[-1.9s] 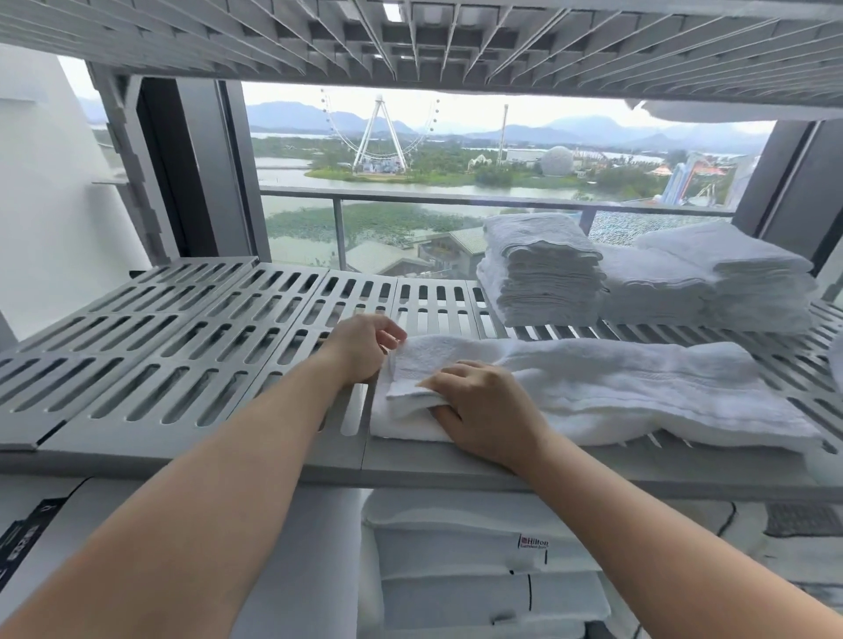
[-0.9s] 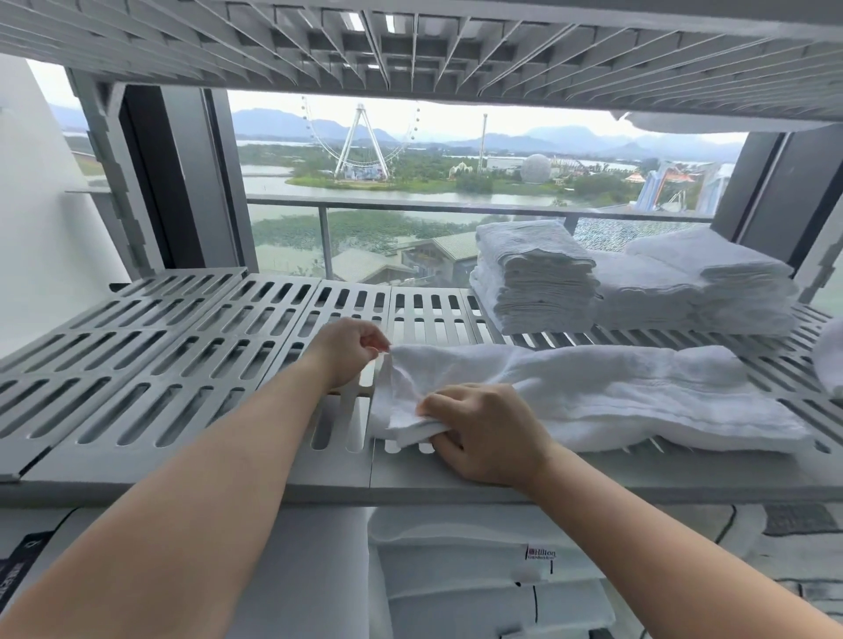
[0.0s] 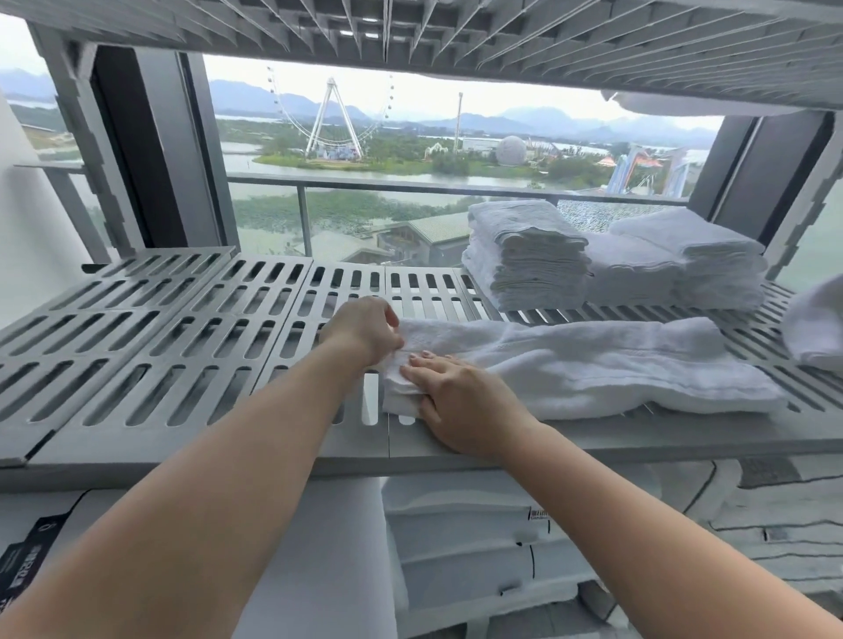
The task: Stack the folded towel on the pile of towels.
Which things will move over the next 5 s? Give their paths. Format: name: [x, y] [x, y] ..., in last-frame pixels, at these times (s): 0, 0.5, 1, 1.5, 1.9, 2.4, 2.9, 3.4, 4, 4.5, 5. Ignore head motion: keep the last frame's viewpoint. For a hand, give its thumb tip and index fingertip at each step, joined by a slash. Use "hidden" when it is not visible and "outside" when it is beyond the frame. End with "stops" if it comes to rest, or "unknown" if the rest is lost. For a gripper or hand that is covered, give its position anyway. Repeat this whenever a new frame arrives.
white towel: [573, 368] [590, 368] [592, 369] [601, 372] [602, 374] [582, 372] [571, 372] [567, 373] [580, 374] stops
left hand: [399, 338]/[395, 327] [447, 325]/[441, 340] [529, 391]/[511, 353] [531, 370]/[527, 372] [549, 385]/[528, 383] [560, 360]/[553, 336] [600, 396]/[553, 340] [563, 357]/[481, 333] [668, 356]/[612, 327] [667, 354]/[602, 327] [652, 353]/[605, 331]
right hand: [424, 395]/[406, 365] [514, 363]/[505, 349] [589, 400]/[552, 351] [606, 367]/[595, 359] [615, 398]/[602, 388] [605, 367]/[615, 385] [605, 367]/[585, 344] [646, 369]/[645, 341] [718, 364]/[722, 339] [719, 352]/[728, 311] [771, 325]/[729, 331]

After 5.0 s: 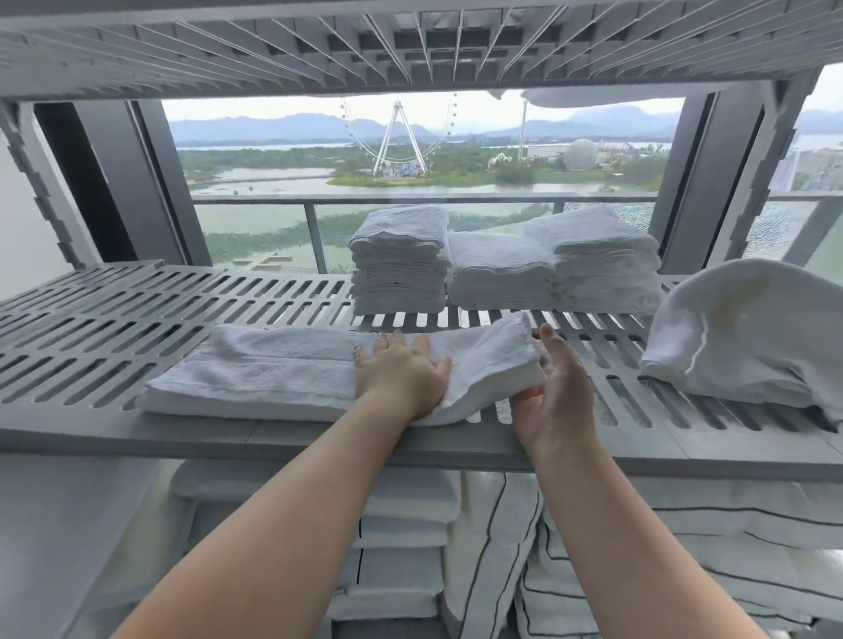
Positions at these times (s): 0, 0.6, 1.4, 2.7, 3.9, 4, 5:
white towel: [349, 373] [365, 372] [361, 369] [265, 358] [269, 360] [272, 363] [280, 385]
left hand: [443, 356]/[420, 333] [486, 374]/[469, 345] [358, 366]/[352, 333] [171, 294]/[214, 311] [239, 299]/[258, 302] [256, 309]/[268, 318] [229, 358]/[227, 369]
right hand: [533, 326]/[526, 333] [460, 359]/[493, 324] [468, 313]/[479, 283] [193, 360]/[181, 316] [163, 366]/[190, 337] [164, 369]/[189, 343] [265, 380]/[278, 427]

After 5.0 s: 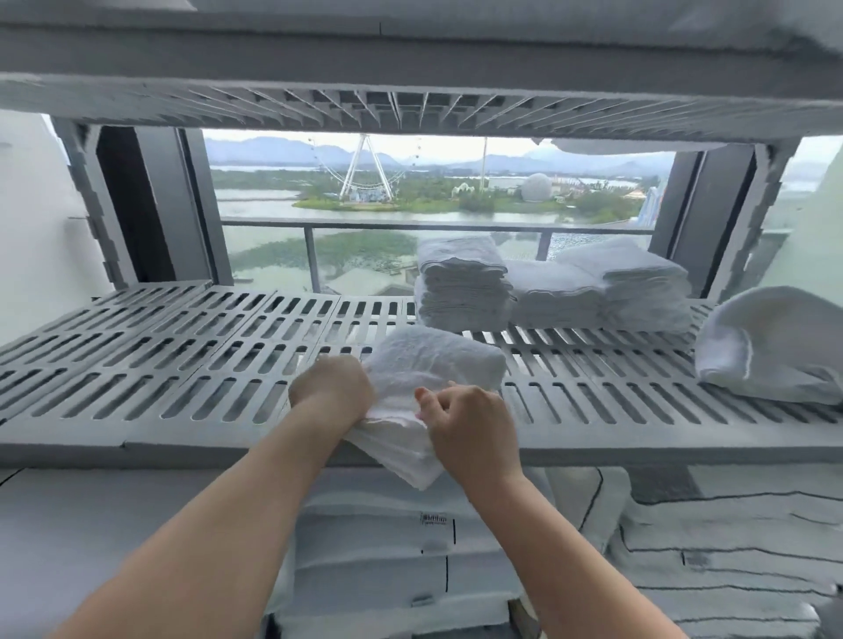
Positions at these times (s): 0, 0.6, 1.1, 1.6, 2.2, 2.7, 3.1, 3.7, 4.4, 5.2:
white towel: [415, 395] [454, 404] [486, 383] [554, 318] [571, 255] [552, 241] [539, 258] [544, 253] stops
white towel with yellowish stain: [773, 345] [773, 345] [773, 345] [773, 345] [773, 345] [773, 345] [773, 345] [773, 345] [811, 360] [757, 364]
left hand: [351, 372]/[344, 383] [411, 410]/[412, 379] [459, 386]/[452, 351] [534, 312]/[532, 279] [548, 256]/[550, 228] [537, 242]/[535, 227] [523, 264]/[516, 261] [538, 256]/[526, 268] [631, 297]/[622, 296] [709, 327]/[709, 329]
right hand: [424, 389]/[433, 431] [501, 444]/[508, 386] [544, 409]/[538, 349] [610, 347]/[611, 288] [616, 268]/[616, 225] [595, 248]/[592, 216] [584, 268]/[579, 250] [587, 265]/[584, 257] [743, 303]/[738, 283] [787, 302]/[783, 305]

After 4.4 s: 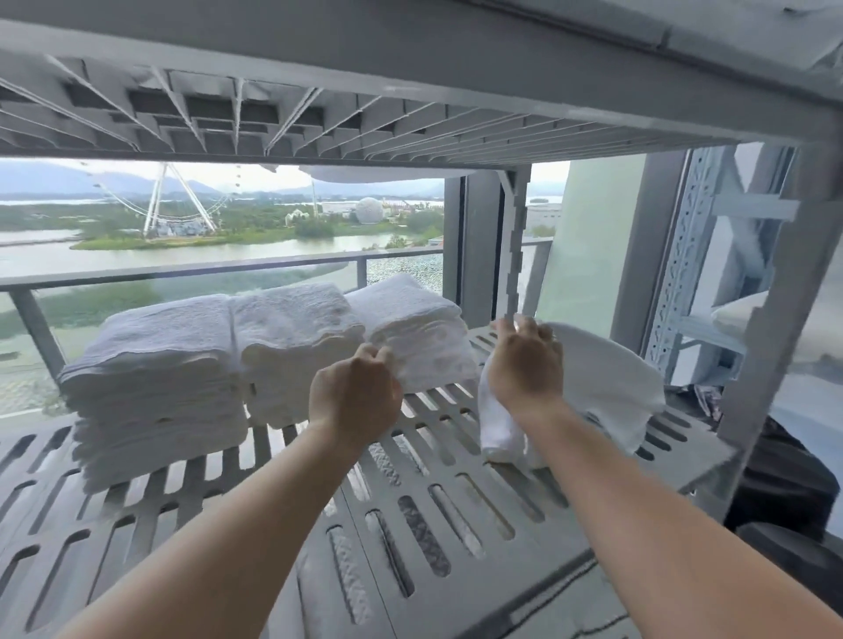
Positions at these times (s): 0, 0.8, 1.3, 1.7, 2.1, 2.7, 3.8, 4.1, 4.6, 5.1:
white towel with yellowish stain: [580, 393] [553, 401] [468, 458] [315, 520] [326, 547] [341, 572] [348, 552] [355, 550] [352, 567] [341, 562]
left hand: [389, 371]/[382, 367] [484, 383]/[485, 385] [395, 412]/[405, 422] [229, 466]/[242, 468] [199, 499]/[192, 511] [176, 489]/[176, 502] [331, 472]/[294, 469] [350, 507]/[314, 439] [336, 512]/[327, 508] [315, 525]/[308, 530]
right hand: [508, 352]/[501, 326] [547, 340]/[545, 342] [451, 357]/[451, 359] [312, 393]/[324, 398] [314, 426]/[333, 423] [385, 489]/[376, 472] [446, 430]/[436, 422] [467, 411]/[447, 407] [442, 420]/[428, 407] [419, 463]/[387, 445]

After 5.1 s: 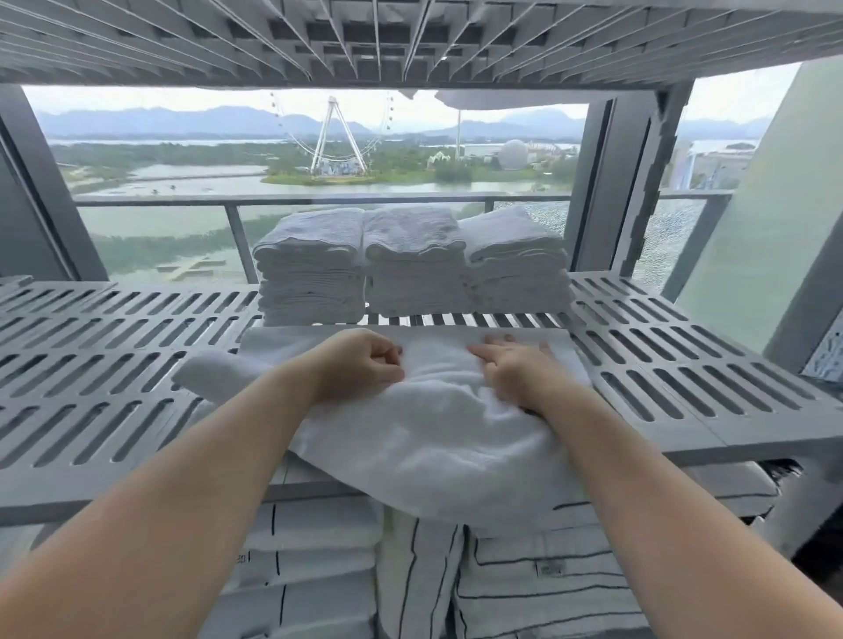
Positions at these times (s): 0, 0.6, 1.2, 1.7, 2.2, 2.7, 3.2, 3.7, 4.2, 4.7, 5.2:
white towel with yellowish stain: [415, 412] [396, 409] [397, 410] [414, 421] [400, 389] [402, 367] [416, 368] [409, 372] [416, 366] [399, 369] [418, 367]
left hand: [399, 374]/[394, 378] [394, 370]/[401, 370] [419, 506]/[456, 408] [436, 474]/[427, 437] [436, 374]/[415, 350] [456, 308]/[431, 301] [456, 317]/[430, 317] [437, 326]/[427, 329] [437, 311]/[426, 313] [432, 320]/[421, 322] [382, 326]/[361, 338]
right hand: [490, 360]/[467, 343] [448, 377]/[453, 363] [516, 416]/[520, 385] [517, 437]/[513, 422] [517, 414]/[514, 361] [540, 316]/[535, 321] [526, 323]/[522, 322] [529, 313]/[533, 312] [562, 299]/[549, 296] [549, 317]/[531, 322] [424, 322]/[420, 317]

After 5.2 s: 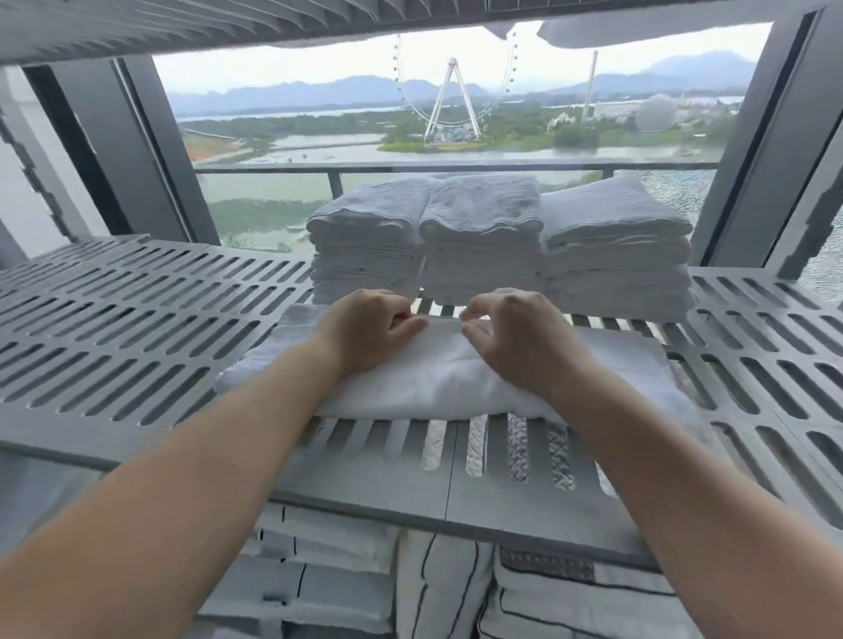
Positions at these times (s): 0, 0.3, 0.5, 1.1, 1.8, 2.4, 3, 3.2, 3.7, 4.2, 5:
white towel with yellowish stain: [454, 373] [465, 373] [455, 373] [453, 368] [468, 359] [449, 371] [412, 365] [420, 365] [435, 369] [429, 363] [432, 372]
left hand: [421, 318]/[397, 329] [346, 327]/[339, 327] [324, 330]/[322, 331] [328, 313]/[331, 310] [325, 292]/[327, 295] [327, 295]/[344, 297] [472, 343]/[463, 341] [496, 348]/[486, 341] [500, 358]/[487, 323] [505, 362]/[484, 322] [439, 367]/[430, 333]
right hand: [464, 321]/[464, 314] [393, 334]/[394, 317] [357, 340]/[381, 330] [374, 325]/[387, 320] [381, 307]/[387, 305] [376, 316]/[384, 306] [504, 333]/[504, 343] [520, 367]/[526, 371] [608, 405]/[555, 376] [655, 364]/[682, 376] [591, 340]/[593, 314]

